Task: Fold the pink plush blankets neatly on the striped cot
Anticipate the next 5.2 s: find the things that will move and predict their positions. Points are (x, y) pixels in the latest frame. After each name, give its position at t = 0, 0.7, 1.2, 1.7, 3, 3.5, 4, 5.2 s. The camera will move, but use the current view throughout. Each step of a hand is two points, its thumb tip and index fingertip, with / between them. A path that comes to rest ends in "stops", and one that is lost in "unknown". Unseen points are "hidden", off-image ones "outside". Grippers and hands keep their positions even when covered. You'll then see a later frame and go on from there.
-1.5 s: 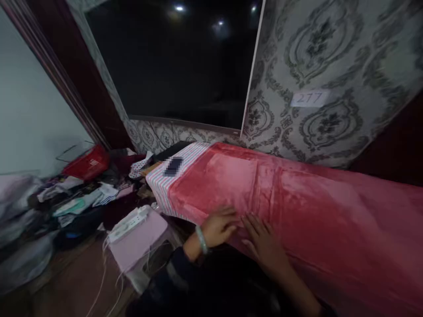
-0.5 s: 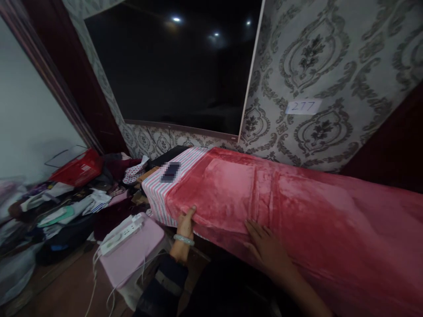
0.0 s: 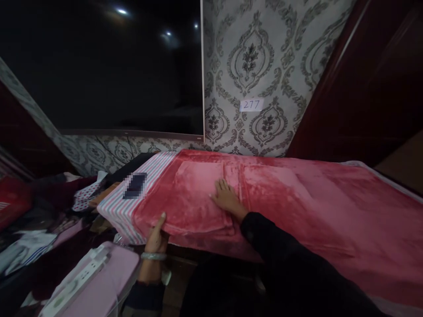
folded pink plush blanket: (231, 198) (243, 194) (288, 201) (281, 199) (269, 196) (275, 197) (256, 193) (256, 204)
left hand: (168, 213)/(165, 207) (246, 164)/(240, 157) (295, 196)/(293, 190) (250, 194)/(241, 186) (229, 211)/(229, 208) (245, 214)/(236, 214) (217, 167)/(216, 166) (203, 209)/(198, 205)
right hand: (209, 195)/(215, 181) (248, 168)/(234, 170) (314, 188)/(299, 191) (315, 187)/(308, 186) (308, 185)/(303, 190) unknown

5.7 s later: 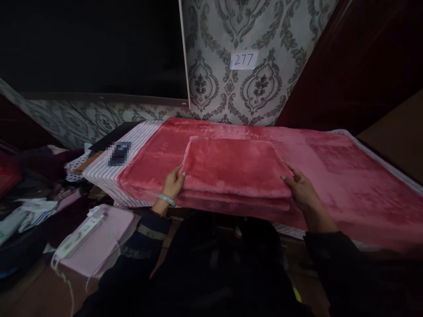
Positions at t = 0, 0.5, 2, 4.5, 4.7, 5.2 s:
folded pink plush blanket: (235, 168) (235, 168) (235, 168) (225, 170) (226, 168) (227, 166)
left hand: (188, 172)/(184, 167) (183, 183)/(178, 181) (183, 174)/(180, 179) (194, 133)/(190, 136) (194, 149)/(188, 146) (189, 166)/(183, 164)
right hand: (279, 176)/(282, 162) (292, 186)/(290, 192) (290, 179)/(289, 184) (270, 142)/(266, 146) (276, 157)/(274, 161) (284, 185)/(282, 182)

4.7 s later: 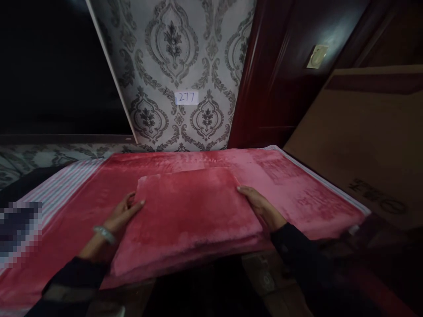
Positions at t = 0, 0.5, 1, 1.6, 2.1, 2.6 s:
left hand: (146, 199)/(139, 195) (139, 227)/(134, 222) (148, 259)/(130, 236) (136, 269)/(122, 265) (134, 279)/(128, 284) (113, 272)/(119, 278)
right hand: (235, 189)/(235, 192) (250, 220)/(247, 214) (255, 223)/(259, 226) (258, 244)/(263, 242) (253, 251)/(258, 253) (256, 246)/(264, 247)

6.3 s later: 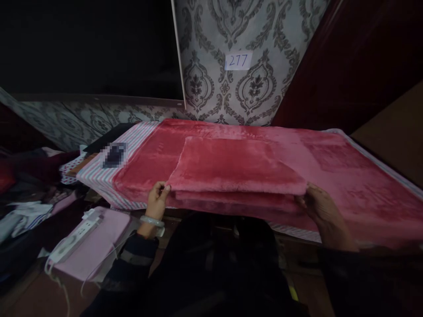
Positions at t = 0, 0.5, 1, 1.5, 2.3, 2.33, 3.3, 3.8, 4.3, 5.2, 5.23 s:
folded pink plush blanket: (235, 166) (225, 168) (225, 168) (225, 168) (225, 168) (225, 168) (225, 168) (225, 168) (225, 168) (228, 167) (229, 166)
left hand: (171, 186)/(169, 188) (174, 173)/(171, 163) (203, 180)/(198, 165) (207, 155)/(206, 143) (210, 151)/(203, 141) (211, 150)/(204, 141) (232, 188)/(233, 173) (228, 184)/(228, 169) (196, 192)/(195, 175) (179, 186)/(185, 174) (179, 182)/(184, 171)

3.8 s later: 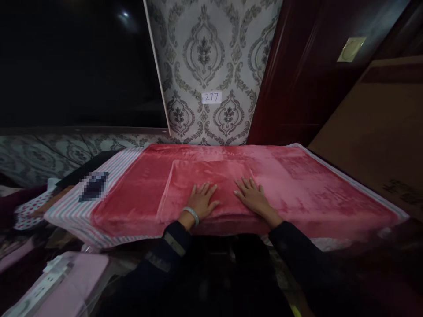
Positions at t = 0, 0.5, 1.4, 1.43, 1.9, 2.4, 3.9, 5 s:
folded pink plush blanket: (211, 188) (211, 188) (214, 186) (214, 185) (216, 161) (214, 183) (210, 181) (210, 181)
left hand: (216, 202)/(215, 187) (186, 215)/(184, 198) (168, 211)/(174, 198) (168, 207)/(173, 195) (162, 116)/(160, 107) unknown
right hand: (235, 191)/(236, 181) (244, 197)/(242, 188) (262, 209)/(254, 195) (263, 205)/(255, 192) (269, 124)/(272, 118) (225, 155)/(226, 150) (206, 167)/(204, 161) (229, 187)/(228, 178)

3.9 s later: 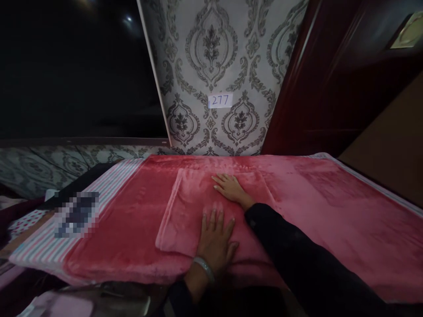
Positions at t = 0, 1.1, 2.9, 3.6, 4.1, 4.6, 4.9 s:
left hand: (236, 245)/(234, 220) (200, 210)/(197, 195) (177, 218)/(177, 196) (179, 209)/(174, 198) (174, 191)/(173, 185) (196, 203)/(189, 189) (193, 196)/(188, 184)
right hand: (215, 187)/(212, 178) (245, 218)/(243, 203) (276, 216)/(285, 227) (264, 195)/(265, 195) (261, 190)/(265, 176) (246, 198)/(250, 186) (246, 193)/(248, 183)

